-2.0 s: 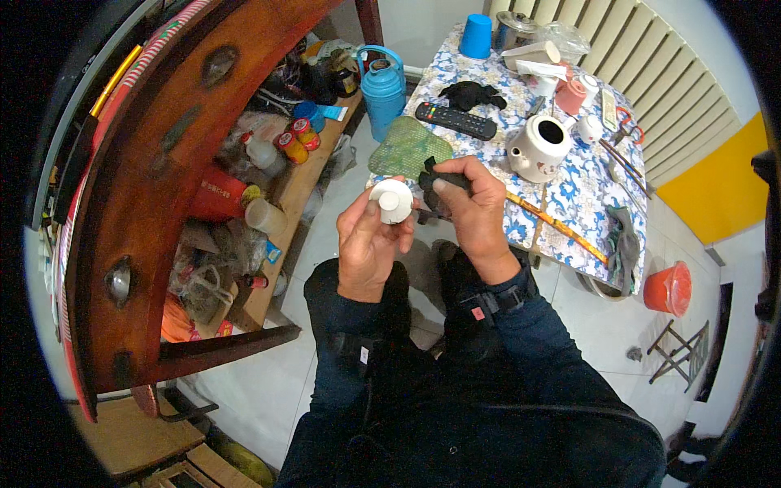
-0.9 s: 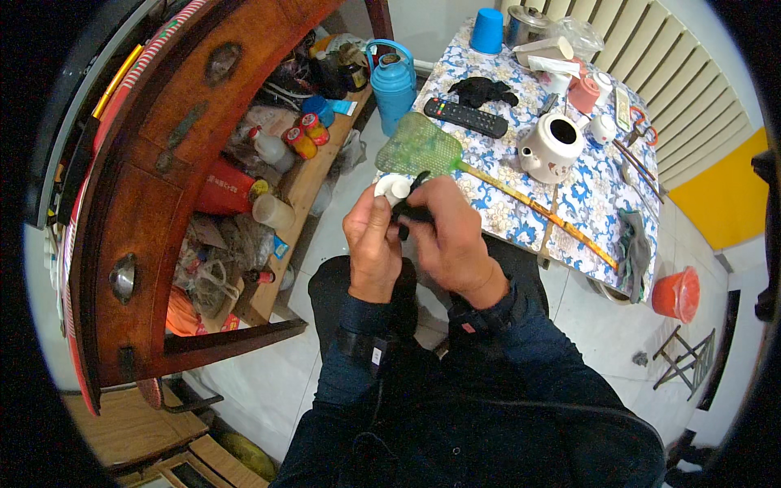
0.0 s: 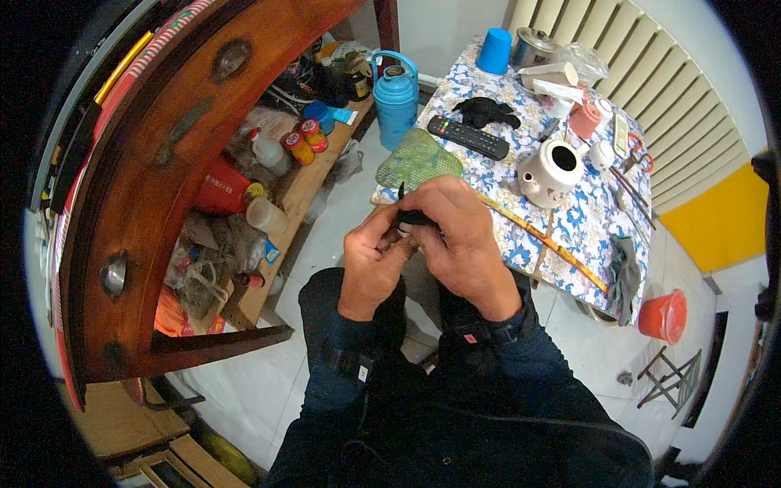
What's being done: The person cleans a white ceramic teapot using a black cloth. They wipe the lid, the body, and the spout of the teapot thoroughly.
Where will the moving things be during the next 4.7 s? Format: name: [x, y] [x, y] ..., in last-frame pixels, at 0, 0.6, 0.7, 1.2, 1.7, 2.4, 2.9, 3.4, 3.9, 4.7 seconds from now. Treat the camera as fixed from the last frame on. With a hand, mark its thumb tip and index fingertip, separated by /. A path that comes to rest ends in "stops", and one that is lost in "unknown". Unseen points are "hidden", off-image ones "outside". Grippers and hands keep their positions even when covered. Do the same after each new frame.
white ceramic teapot lid: [403, 228] [400, 218] [397, 217] [404, 210] [401, 213] [376, 213] [379, 221] [386, 222] [392, 222] [388, 214]
black cleaning cloth: [415, 217] [440, 216] [439, 217] [438, 225] [435, 226] [436, 219] [436, 214] [391, 219] [420, 219] [414, 225]
left hand: [412, 241]/[406, 204] [399, 228]/[397, 194] [392, 223]/[392, 191] [395, 214]/[393, 193] [395, 214]/[393, 196] [348, 206]/[379, 196] [356, 207]/[382, 202] [384, 211]/[396, 211] [372, 206]/[391, 206] [364, 201]/[383, 200]
right hand: [420, 225]/[418, 205] [431, 220]/[435, 205] [429, 223]/[432, 205] [422, 228]/[419, 207] [419, 228]/[420, 210] [431, 218]/[432, 205] [432, 219]/[432, 203] [407, 249]/[405, 232] [417, 218]/[414, 212] [414, 228]/[416, 219]

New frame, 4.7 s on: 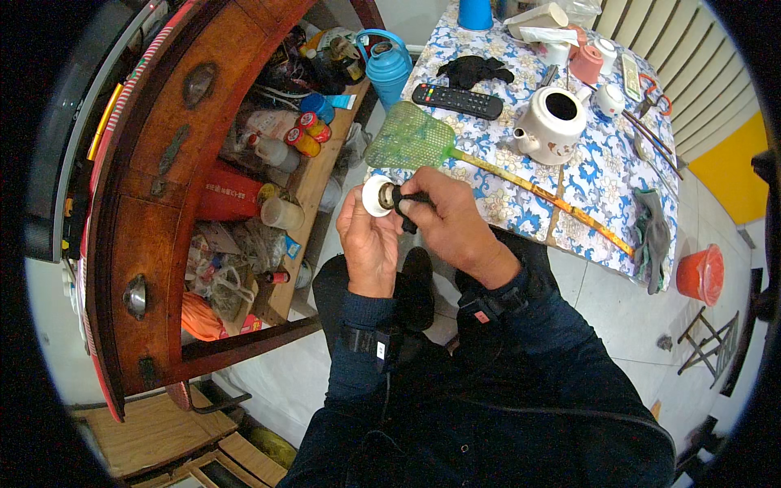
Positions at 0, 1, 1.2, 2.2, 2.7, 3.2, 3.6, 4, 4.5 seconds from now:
white ceramic teapot lid: [381, 195] [402, 199] [378, 193] [387, 200] [363, 199] [357, 197] [379, 128] [442, 127] [467, 135]
black cleaning cloth: [408, 203] [422, 185] [403, 203] [407, 198] [429, 181] [419, 190] [388, 223] hidden hidden
left hand: [354, 186]/[374, 182] [388, 191]/[395, 197] [358, 188]/[372, 185] [364, 189]/[383, 185] [351, 198]/[369, 183] [340, 197]/[357, 182] [359, 112]/[373, 118] [440, 106]/[443, 113] [460, 121]/[466, 122]
right hand: [408, 206]/[409, 197] [413, 185]/[412, 173] [405, 204]/[406, 191] [411, 199]/[410, 184] [423, 183]/[428, 171] [415, 194]/[421, 180] [398, 225]/[394, 213] [394, 245]/[384, 225] [393, 259]/[399, 248]

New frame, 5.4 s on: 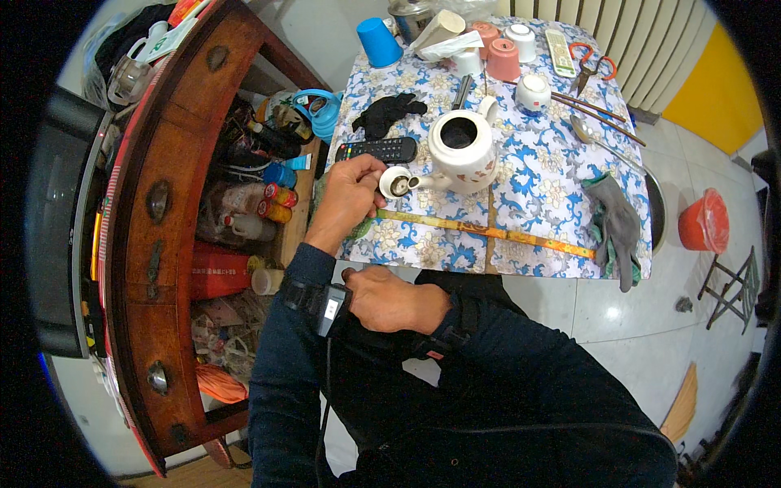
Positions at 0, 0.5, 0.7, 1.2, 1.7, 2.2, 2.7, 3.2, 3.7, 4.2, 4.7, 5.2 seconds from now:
white ceramic teapot: [463, 150] [463, 150] [462, 151] [462, 159] [477, 183] [469, 181] [467, 178] [467, 166] [484, 171] [490, 169] [480, 175] [483, 182]
left hand: [380, 172]/[391, 177] [392, 164]/[391, 165] [440, 192]/[421, 185] [433, 195]/[422, 191] [429, 209]/[428, 196] [425, 210]/[424, 195] [425, 209]/[422, 195] [438, 204]/[427, 196] [476, 236]/[472, 211] [455, 129]/[490, 108] [441, 142]/[457, 129] [437, 177]/[449, 168]
right hand: [360, 317]/[364, 307] [353, 313]/[342, 303] [351, 314]/[343, 303] [353, 317]/[342, 305] [353, 324]/[335, 310] [355, 323]/[344, 317] [358, 325]/[346, 317] [354, 325]/[345, 317] [361, 326]/[342, 308] [352, 314]/[337, 306] [351, 312]/[344, 308] [349, 312]/[347, 310]

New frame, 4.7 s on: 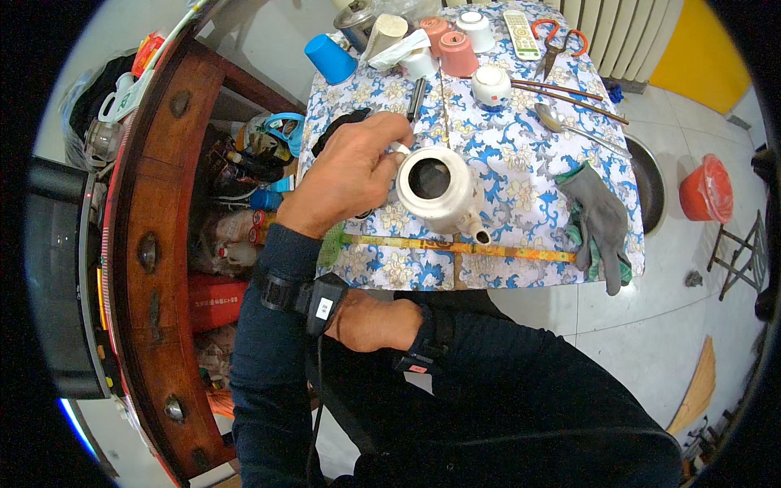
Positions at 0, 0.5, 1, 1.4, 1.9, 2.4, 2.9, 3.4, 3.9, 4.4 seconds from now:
white ceramic teapot: [437, 189] [443, 195] [457, 191] [378, 186] [273, 308] [272, 322] [260, 330] [271, 329] [280, 323] [307, 324]
black cleaning cloth: hidden hidden hidden hidden [335, 321] [282, 336] [283, 355] [271, 309] [268, 319] [252, 286]
left hand: [392, 159]/[406, 144] [393, 197]/[406, 185] [410, 193]/[410, 208] [323, 210]/[337, 227] [245, 334]/[271, 345] [264, 343]/[283, 356] [258, 348]/[279, 360] [264, 347]/[286, 359] [274, 347]/[289, 338] [294, 344]/[310, 348]
right hand: [341, 331]/[334, 327] [337, 333]/[336, 330] [350, 338]/[336, 320] [350, 327]/[343, 322] [344, 321]/[332, 313] [285, 335]/[274, 327] [284, 347]/[270, 345] [269, 314]/[265, 299] [280, 321]/[258, 315] [253, 290]/[239, 270]

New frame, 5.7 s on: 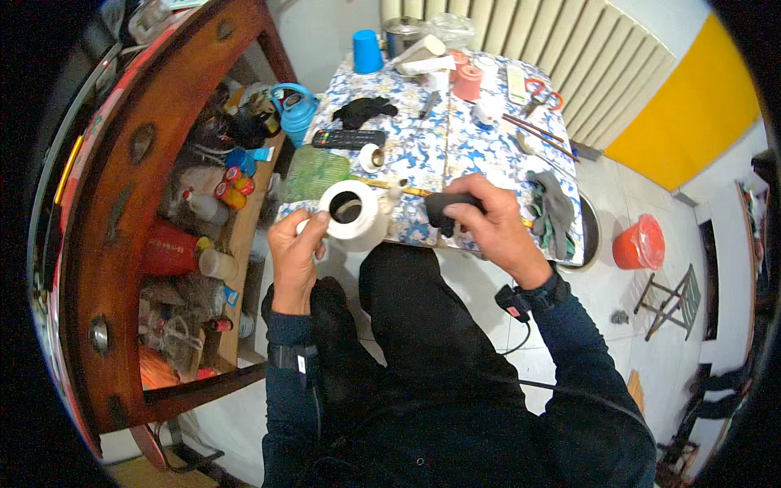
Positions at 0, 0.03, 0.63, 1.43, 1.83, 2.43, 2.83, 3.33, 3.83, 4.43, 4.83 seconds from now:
white ceramic teapot: [355, 215] [354, 214] [376, 174] [430, 148] [434, 137] [434, 137] [434, 137] [434, 137] [426, 130] [421, 131] [416, 134]
black cleaning cloth: [449, 209] [451, 207] [480, 186] [505, 184] [498, 181] [468, 198] [461, 156] [449, 149] [441, 154] [434, 163] [437, 165]
left hand: [322, 213]/[323, 230] [323, 210]/[324, 227] [349, 164]/[340, 194] [404, 129]/[395, 155] [395, 133]/[378, 129] [458, 211]/[450, 208] [451, 170]/[438, 157] [444, 170]/[443, 161] [440, 173]/[442, 160] [429, 182]/[432, 173] [426, 178]/[431, 170]
right hand: [449, 212]/[450, 197] [452, 211]/[452, 195] [489, 183]/[489, 177] [513, 186]/[513, 177] [505, 194]/[506, 168] [505, 189]/[501, 179] [492, 131]/[488, 122] [453, 140]/[445, 141] [445, 152]/[451, 156] [447, 148]/[447, 145] [450, 156]/[449, 156]

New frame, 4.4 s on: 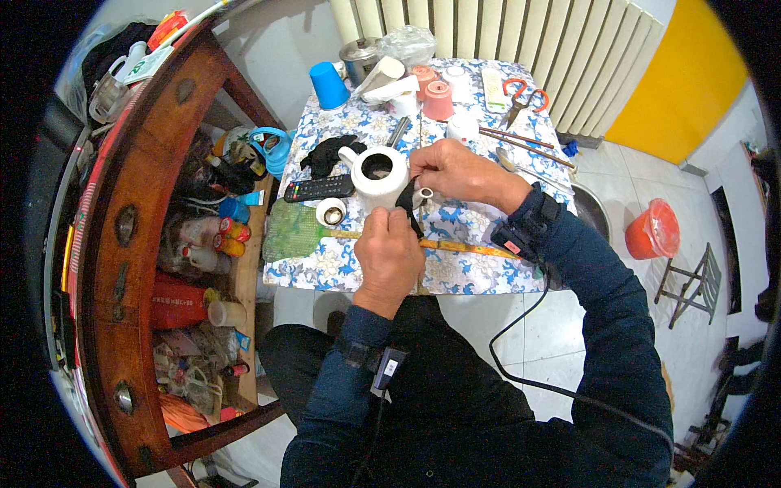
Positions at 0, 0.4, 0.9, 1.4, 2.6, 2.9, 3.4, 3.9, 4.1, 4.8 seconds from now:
black cleaning cloth: [408, 203] [411, 203] [409, 202] [408, 200] [391, 195] [420, 205] [412, 206] [409, 203] stops
left hand: [405, 224]/[406, 215] [401, 221]/[404, 212] [398, 217]/[398, 211] [396, 215]/[396, 212] [357, 211]/[353, 202] [401, 232]/[396, 221] [399, 223]/[398, 211] [394, 220]/[391, 214] [391, 219]/[390, 209] [390, 221]/[390, 216]
right hand: [419, 183]/[419, 180] [425, 190]/[425, 189] [424, 194]/[420, 190] [424, 192]/[421, 190] [433, 174]/[433, 171] [446, 191]/[444, 189] [432, 199]/[434, 204] [429, 197]/[428, 197] [425, 196]/[426, 196] [418, 196]/[418, 194]

